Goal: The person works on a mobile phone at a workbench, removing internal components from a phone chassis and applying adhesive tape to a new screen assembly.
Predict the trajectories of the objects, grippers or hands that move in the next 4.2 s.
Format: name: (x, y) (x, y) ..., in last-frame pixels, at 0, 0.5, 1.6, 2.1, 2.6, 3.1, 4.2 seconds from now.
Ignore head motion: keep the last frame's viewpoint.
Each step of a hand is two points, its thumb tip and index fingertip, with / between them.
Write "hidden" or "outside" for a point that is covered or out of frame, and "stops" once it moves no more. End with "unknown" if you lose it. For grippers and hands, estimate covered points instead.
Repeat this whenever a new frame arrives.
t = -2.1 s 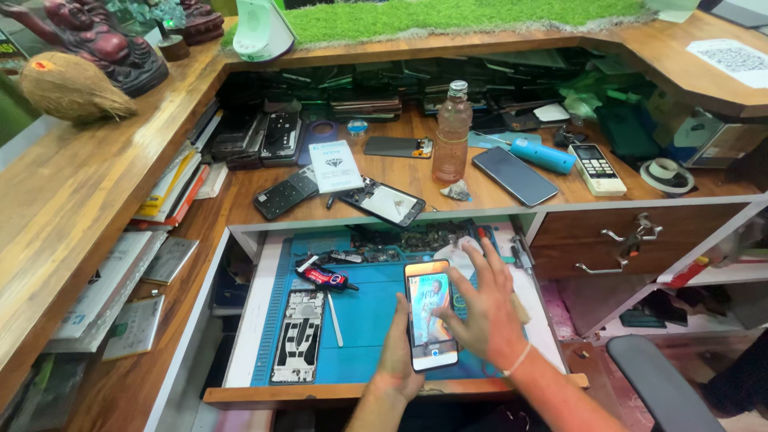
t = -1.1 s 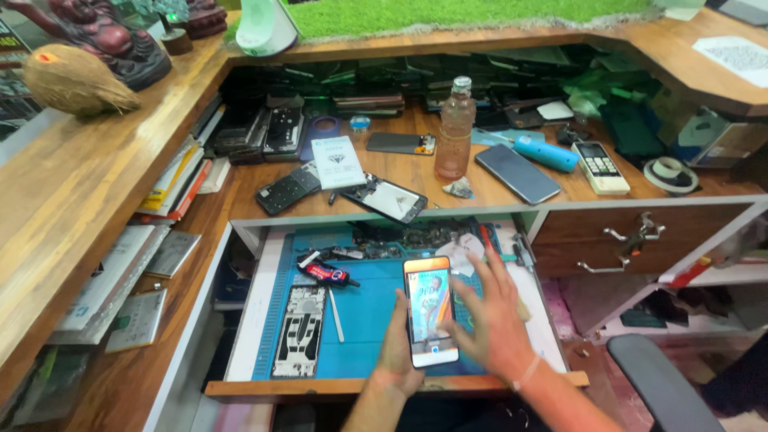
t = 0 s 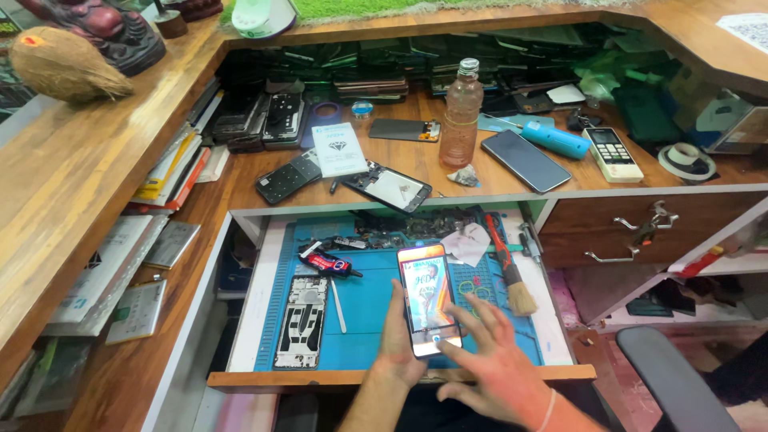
right hand: (436, 397)/(436, 343) (456, 385)/(457, 328) (429, 407)/(418, 352) (408, 332)/(399, 272) (417, 309)/(414, 250) (441, 315)/(439, 259) (433, 404)/(421, 344)

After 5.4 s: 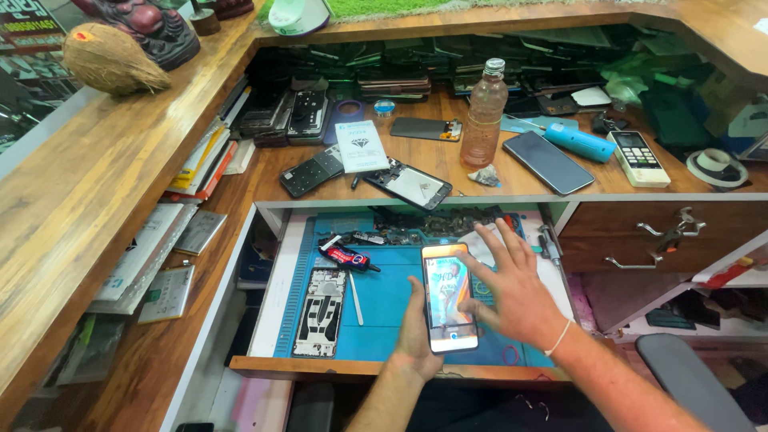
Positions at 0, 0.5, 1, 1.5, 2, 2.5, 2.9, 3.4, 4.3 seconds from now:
phone chassis with circuit board: (450, 298) (448, 299) (446, 298) (448, 297) (448, 297) (451, 299) (466, 299) (447, 304) (454, 313)
phone screen assembly: (450, 298) (448, 299) (446, 298) (448, 297) (448, 297) (451, 299) (466, 299) hidden hidden
left hand: (409, 278)/(459, 277) (409, 276)/(462, 279) (407, 277)/(458, 276) (407, 278)/(455, 274) (408, 278)/(455, 275) (411, 280)/(458, 277) (423, 281)/(460, 282) (420, 285)/(463, 290) (428, 291)/(474, 298)
right hand: (463, 307)/(458, 253) (468, 335)/(463, 287) (465, 378)/(455, 322) (455, 395)/(442, 333) (461, 389)/(458, 345) (474, 315)/(486, 279) (477, 286)/(480, 303) (471, 294)/(465, 284) (470, 305)/(472, 305)

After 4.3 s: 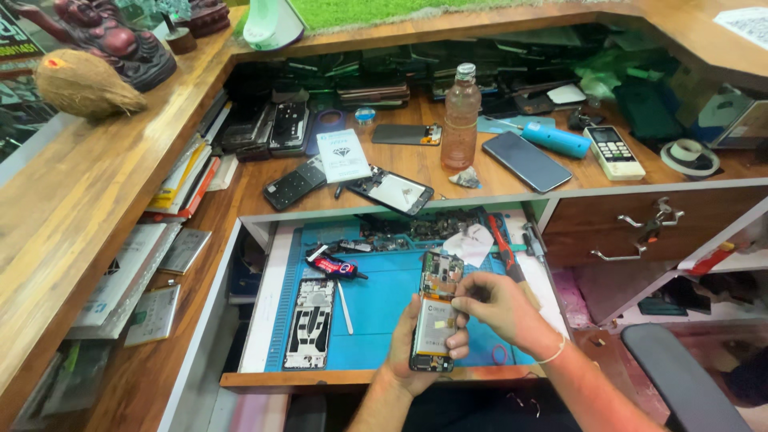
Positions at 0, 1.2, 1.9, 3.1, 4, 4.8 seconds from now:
white phone battery with yellow edge: (436, 326) (439, 325) (444, 329) (461, 331) (439, 169) (442, 170)
left hand: (410, 292)/(456, 295) (411, 287)/(462, 296) (417, 290)/(470, 301) (425, 289)/(471, 303) (399, 281)/(444, 285) (404, 285)/(447, 282)
right hand: (455, 303)/(457, 302) (463, 302)/(463, 294) (465, 307)/(472, 303) (456, 329)/(461, 302) (460, 171)/(459, 158) (433, 297)/(434, 281)

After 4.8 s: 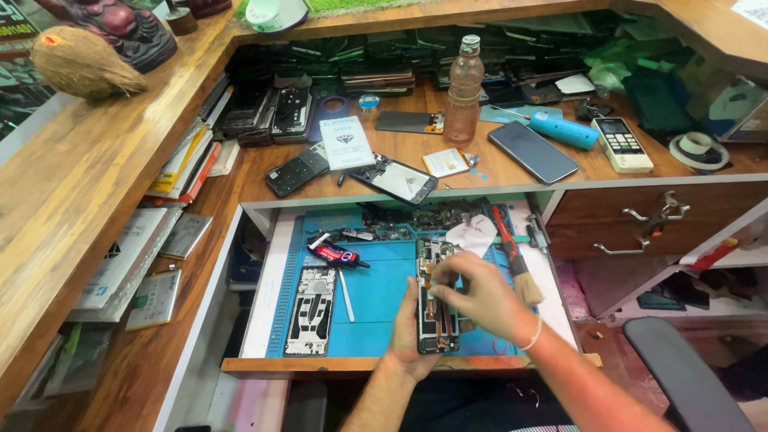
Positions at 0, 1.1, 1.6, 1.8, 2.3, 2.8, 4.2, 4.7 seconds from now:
phone chassis with circuit board: (437, 296) (448, 303) (451, 307) (452, 306) (454, 307) (457, 309) (451, 304) (424, 292)
left hand: (406, 277)/(450, 275) (421, 280)/(470, 299) (424, 281)/(475, 308) (422, 281)/(475, 307) (426, 281)/(477, 306) (429, 287)/(477, 310) (430, 282)/(465, 286) (406, 277)/(436, 271)
right hand: (436, 289)/(437, 273) (445, 290)/(447, 285) (448, 293)/(443, 285) (448, 294)/(447, 286) (454, 295)/(451, 285) (460, 298)/(457, 289) (457, 304)/(456, 292) (430, 338)/(435, 312)

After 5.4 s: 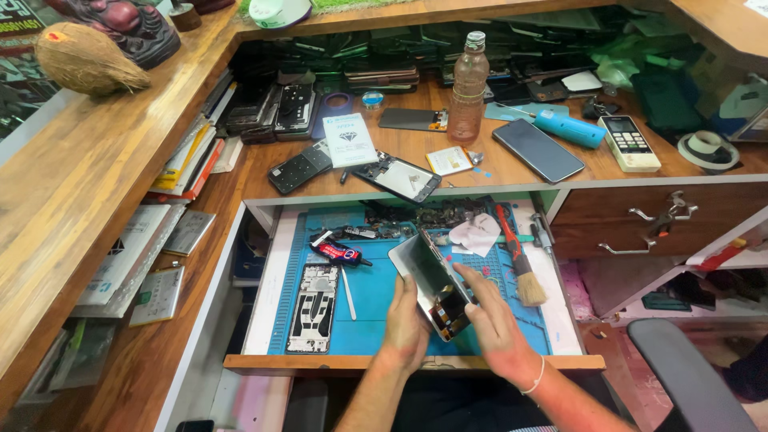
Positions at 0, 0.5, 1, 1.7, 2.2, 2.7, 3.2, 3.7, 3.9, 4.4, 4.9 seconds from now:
phone chassis with circuit board: (446, 282) (472, 255) (457, 282) (448, 285) (470, 266) (461, 279) (451, 303) (438, 298) (441, 302) (439, 299) (430, 298)
phone screen assembly: (427, 289) (423, 292) (417, 290) (353, 292) (337, 303) (345, 310) (349, 303) stops
large thin roll of white tape: (708, 151) (708, 151) (708, 151) (708, 151) (708, 151) (708, 151) (708, 151) (708, 151) (708, 151) (710, 141) (684, 112)
left hand: (407, 275)/(420, 257) (395, 272)/(420, 264) (380, 269)/(429, 263) (344, 272)/(350, 271) (321, 285)/(308, 287) (329, 303)/(319, 316) (381, 282)/(380, 281) (400, 288)/(401, 282) (402, 293)/(396, 278) (402, 295)/(390, 286) (405, 288)/(401, 282)
right hand: (472, 307)/(460, 267) (498, 288)/(479, 261) (467, 314)/(460, 273) (461, 320)/(456, 280) (504, 277)/(473, 264) (497, 275)/(463, 270) (481, 294)/(463, 296) (475, 287)/(475, 274) (495, 268)/(495, 254) (699, 153)/(716, 144) (690, 137)/(695, 138)

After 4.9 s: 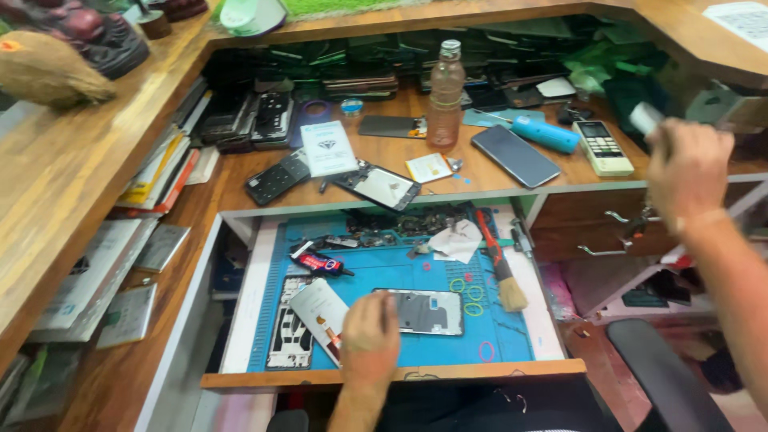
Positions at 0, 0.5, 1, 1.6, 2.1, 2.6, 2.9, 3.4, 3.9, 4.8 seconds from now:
phone screen assembly: (325, 319) (325, 319) (325, 319) (325, 319) (320, 323) (392, 316) (433, 329) (419, 326) stops
large thin roll of white tape: (649, 121) (478, 332) (481, 343) (480, 368) (481, 374) (488, 363) (471, 342) (453, 348) stops
left hand: (385, 301)/(380, 296) (457, 347)/(453, 327) (451, 343)/(450, 335) (328, 281)/(319, 281) (310, 302)/(280, 296) (361, 302)/(359, 283) (412, 317)/(412, 300) (410, 318)/(413, 299) (409, 315)/(413, 302) (393, 311)/(414, 303)
right hand: (656, 146)/(661, 147) (482, 319)/(473, 309) (476, 327)/(468, 318) (465, 341)/(460, 337) (459, 349)/(459, 346) (473, 333)/(464, 322) (449, 323)/(446, 314) (430, 322)/(427, 307) stops

